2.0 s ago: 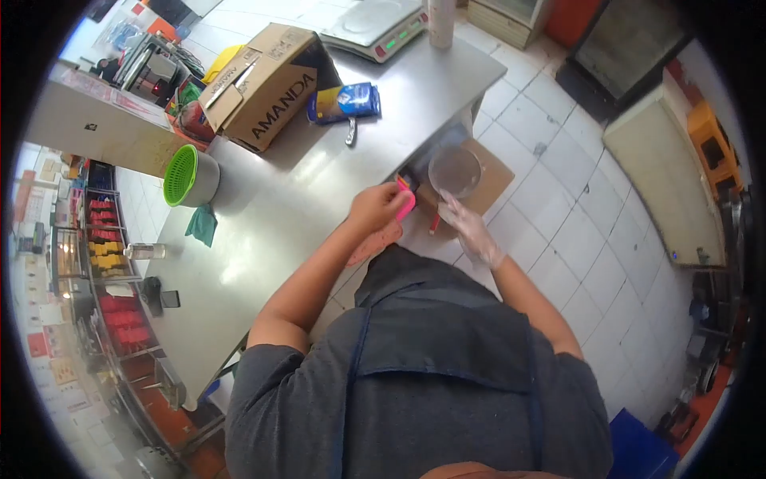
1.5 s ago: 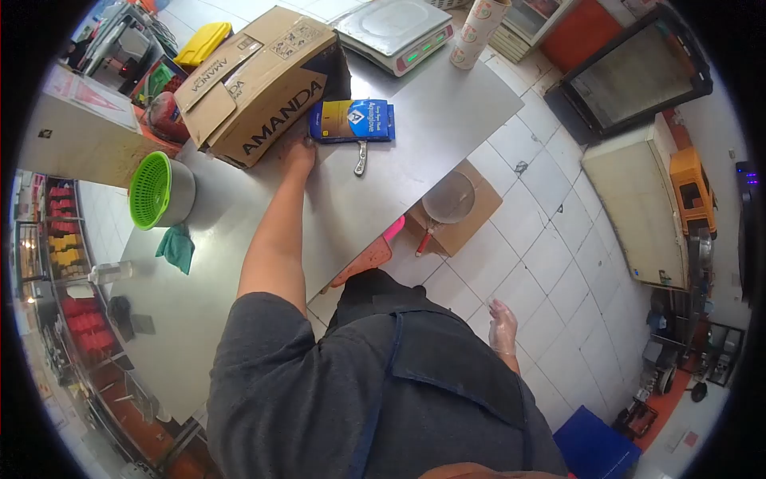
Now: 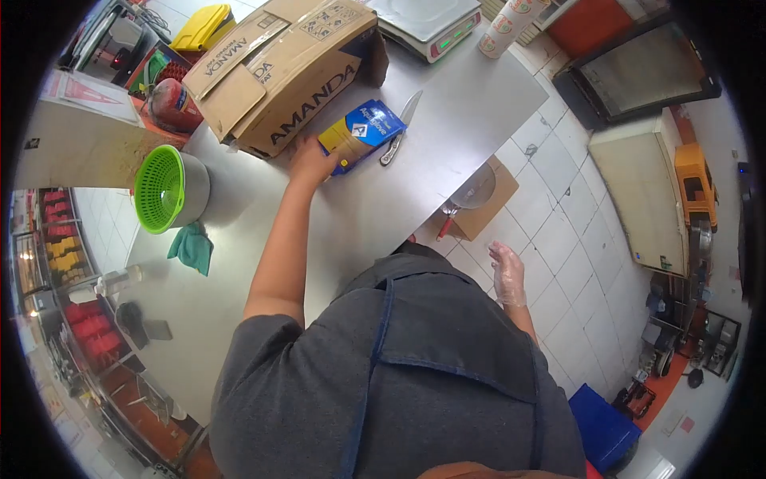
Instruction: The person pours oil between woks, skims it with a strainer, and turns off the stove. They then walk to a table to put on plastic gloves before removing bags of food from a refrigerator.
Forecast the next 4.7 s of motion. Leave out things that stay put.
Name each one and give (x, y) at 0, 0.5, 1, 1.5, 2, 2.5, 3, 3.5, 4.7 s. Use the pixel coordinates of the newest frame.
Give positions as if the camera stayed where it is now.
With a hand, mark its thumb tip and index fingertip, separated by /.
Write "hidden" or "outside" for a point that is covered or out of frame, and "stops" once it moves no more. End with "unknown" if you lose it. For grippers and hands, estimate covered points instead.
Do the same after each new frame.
blue and yellow glove packet: (359, 134) (359, 109) (401, 155) (417, 159) (428, 186) (420, 174) (421, 168) (376, 143) (351, 156)
clear plastic glove: hidden hidden hidden (461, 219) (452, 234) (466, 225) (449, 221) (435, 218) (530, 294)
left hand: (334, 159)/(317, 136) (355, 127)/(359, 119) (397, 164)/(406, 155) (413, 172)/(412, 157) (449, 249)/(437, 196) (433, 233)/(431, 186) (430, 233)/(435, 179) (395, 186)/(382, 150) (527, 277)/(518, 287)
right hand: (502, 247)/(493, 243) (498, 244)/(489, 239) (444, 231)/(450, 219) (470, 224)/(463, 224) (458, 231)/(453, 230) (476, 225)/(467, 223) (456, 223)/(452, 221) (475, 246)/(466, 246) (580, 293)/(578, 280)

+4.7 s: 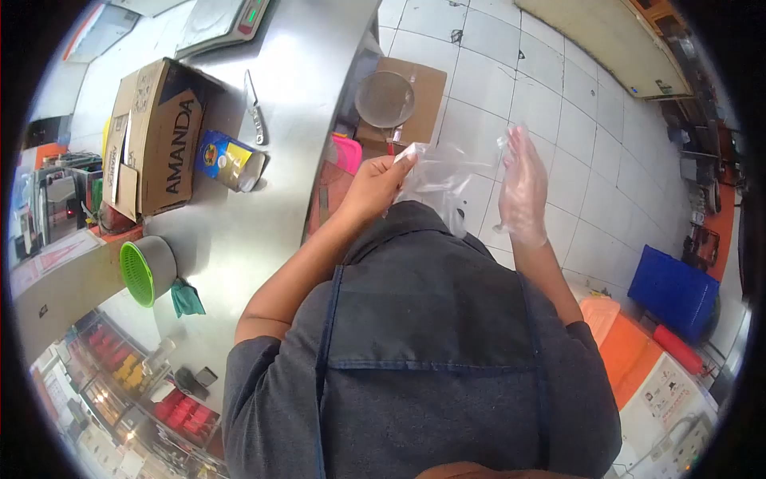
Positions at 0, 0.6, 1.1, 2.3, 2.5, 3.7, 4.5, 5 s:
clear plastic glove: (443, 180) (574, 197) (596, 104) outside outside hidden hidden hidden
left hand: (416, 163)/(416, 180) (560, 181)/(554, 175) (587, 90)/(581, 89) outside outside outside unknown
right hand: (521, 144)/(517, 130) (588, 202)/(580, 195) (615, 111)/(610, 104) outside outside unknown

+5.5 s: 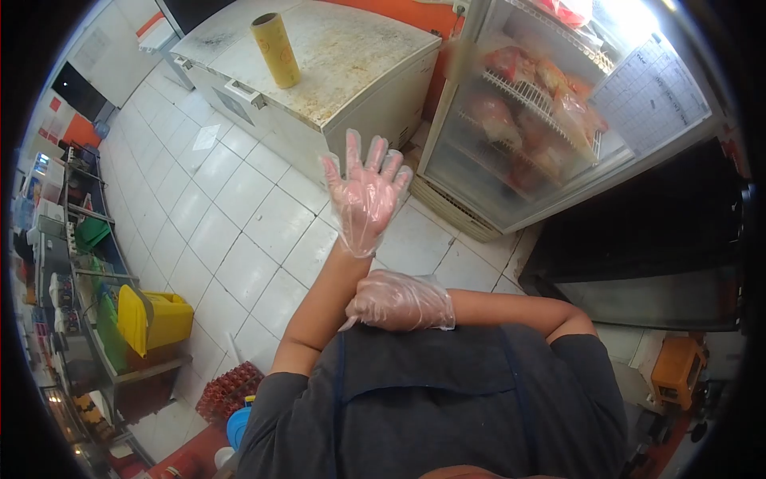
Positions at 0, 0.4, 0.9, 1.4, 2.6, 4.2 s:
glass refrigerator door: (557, 120) (557, 120) (557, 120) (557, 120) (552, 76) (666, 144)
left hand: (327, 159)/(360, 136) (386, 230)/(384, 218) (399, 245)/(396, 229) (438, 158)/(440, 148) (469, 71)/(464, 59) (493, 126)/(489, 132)
right hand: (361, 315)/(357, 310) (376, 245)/(381, 234) (383, 268)/(380, 269) (443, 175)/(439, 149) (472, 155)/(462, 158) (472, 295)/(472, 297)

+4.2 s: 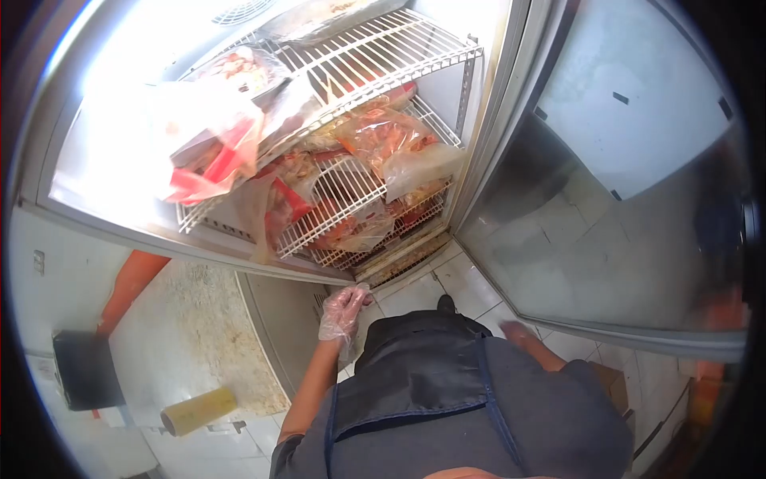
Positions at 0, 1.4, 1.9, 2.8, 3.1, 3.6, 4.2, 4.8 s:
clear bag of orange marinated food: (393, 144) (373, 175) (382, 194) (395, 204) (390, 201) (384, 204) (396, 197) (381, 212)
left hand: (363, 292)/(366, 295) (384, 226)/(373, 195) (369, 251)/(370, 226) (354, 239)/(368, 215) (351, 234)/(365, 214) (339, 234)/(362, 215) (365, 257)/(362, 229) (363, 255)/(347, 212)
right hand: (501, 327)/(502, 322) (390, 165)/(354, 137) (377, 166)/(334, 124) (421, 211)/(407, 200) (424, 199)/(407, 190) (413, 182)/(388, 174) (410, 169)/(395, 158) (373, 199)/(366, 183)

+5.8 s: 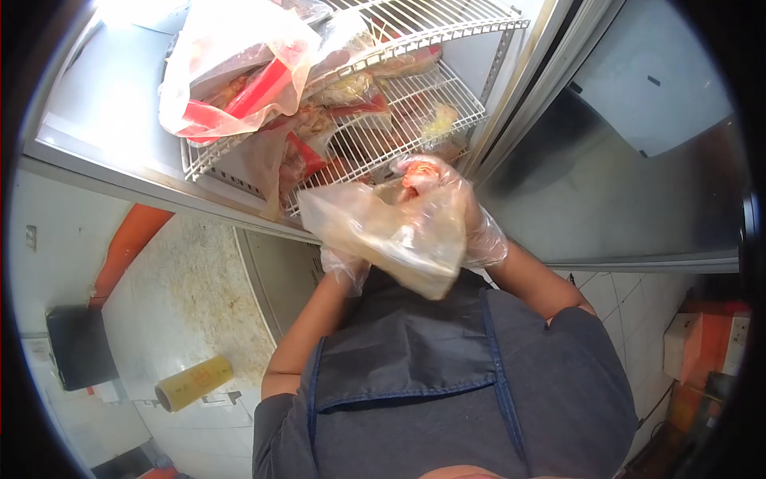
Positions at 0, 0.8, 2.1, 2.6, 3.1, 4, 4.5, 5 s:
clear bag of orange marinated food: (393, 228) (351, 233) (325, 220) (320, 216) (335, 204) (325, 195) (341, 229) (302, 276)
left hand: (365, 210)/(365, 198) (329, 190)/(341, 180) (318, 222)/(293, 184) (285, 216)/(271, 186) (290, 217)/(300, 183) (344, 232)/(335, 200) (306, 231)/(297, 212) (279, 294)/(271, 285)
right hand: (415, 185)/(400, 174) (400, 222)/(384, 210) (382, 201)/(361, 199) (374, 183)/(368, 186) (372, 139)/(359, 156) (369, 201)/(350, 162) (362, 230)/(346, 218) (407, 94)/(408, 84)

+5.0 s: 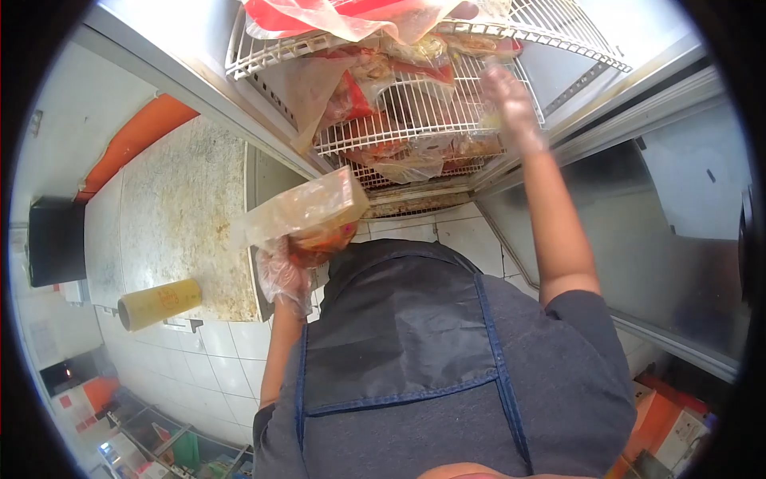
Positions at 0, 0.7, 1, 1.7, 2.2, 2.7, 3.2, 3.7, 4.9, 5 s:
clear bag of orange marinated food: (311, 222) (273, 259) (269, 262) (282, 244) (281, 247) (294, 234) (292, 249) (364, 309) (379, 447) (374, 438)
clear food bag with red band: (485, 46) (473, 40) (478, 38) (479, 48) (499, 64) (508, 83) stops
left hand: (281, 234)/(274, 222) (240, 279)/(240, 264) (237, 278)/(238, 263) (242, 258)/(247, 244) (242, 256)/(249, 239) (250, 245)/(260, 228) (250, 262)/(259, 242) (329, 335)/(328, 314) (391, 443)/(384, 438) (385, 436)/(379, 430)
right hand: (487, 77)/(487, 67) (486, 39)/(480, 41) (493, 43)/(489, 45) (499, 47)/(501, 47) (519, 79)/(518, 80) (512, 136)/(514, 126) (510, 133)/(511, 125) (431, 300)/(413, 274) (390, 463)/(384, 458) (389, 457)/(384, 450)

